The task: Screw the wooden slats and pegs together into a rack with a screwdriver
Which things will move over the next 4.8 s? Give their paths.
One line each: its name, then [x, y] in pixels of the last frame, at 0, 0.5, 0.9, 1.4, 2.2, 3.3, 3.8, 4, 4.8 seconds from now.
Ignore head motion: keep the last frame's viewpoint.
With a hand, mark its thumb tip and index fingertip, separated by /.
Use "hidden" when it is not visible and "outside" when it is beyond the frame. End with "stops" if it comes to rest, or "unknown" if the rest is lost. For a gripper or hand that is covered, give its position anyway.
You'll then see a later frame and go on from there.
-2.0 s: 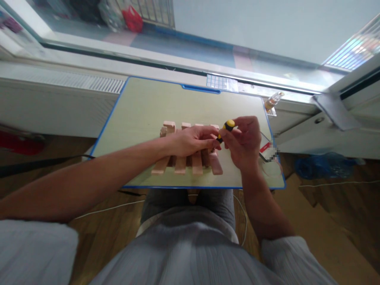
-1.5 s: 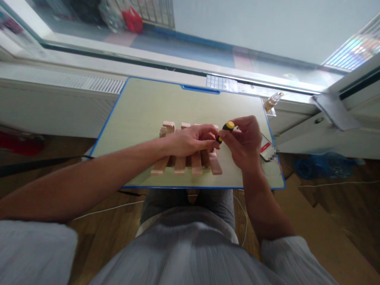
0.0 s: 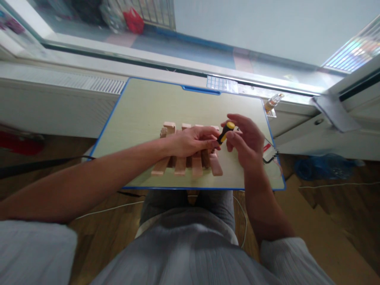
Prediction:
right hand: [225, 134]/[228, 121] [223, 137]/[233, 131] [230, 134]/[227, 121] [220, 133]/[234, 130] [219, 132]/[235, 133] [216, 136]/[232, 135] [221, 137]/[226, 132] [214, 137]/[230, 136] [214, 139]/[228, 136]

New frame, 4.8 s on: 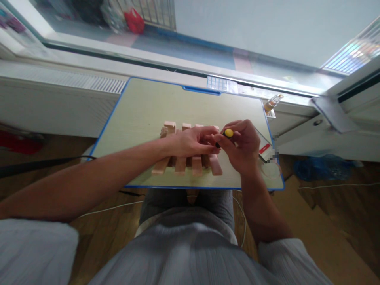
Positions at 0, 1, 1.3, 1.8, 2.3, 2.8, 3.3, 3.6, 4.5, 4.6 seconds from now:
right hand: [214, 138]/[228, 136] [217, 137]/[233, 133] [224, 138]/[223, 125] [215, 137]/[231, 135] [222, 137]/[227, 132] [226, 136]/[224, 124] [215, 136]/[232, 135] [224, 137]/[223, 124] [221, 135]/[221, 125] [224, 134]/[221, 128]

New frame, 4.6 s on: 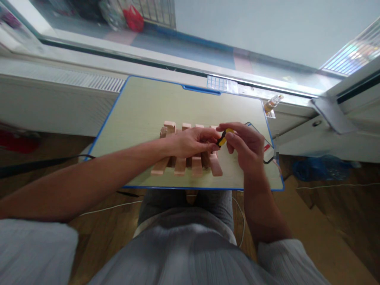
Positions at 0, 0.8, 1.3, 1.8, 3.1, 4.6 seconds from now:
right hand: [225, 135]/[222, 128] [221, 136]/[221, 127] [218, 134]/[233, 136] [228, 137]/[225, 130] [218, 138]/[231, 137] [225, 137]/[225, 130]

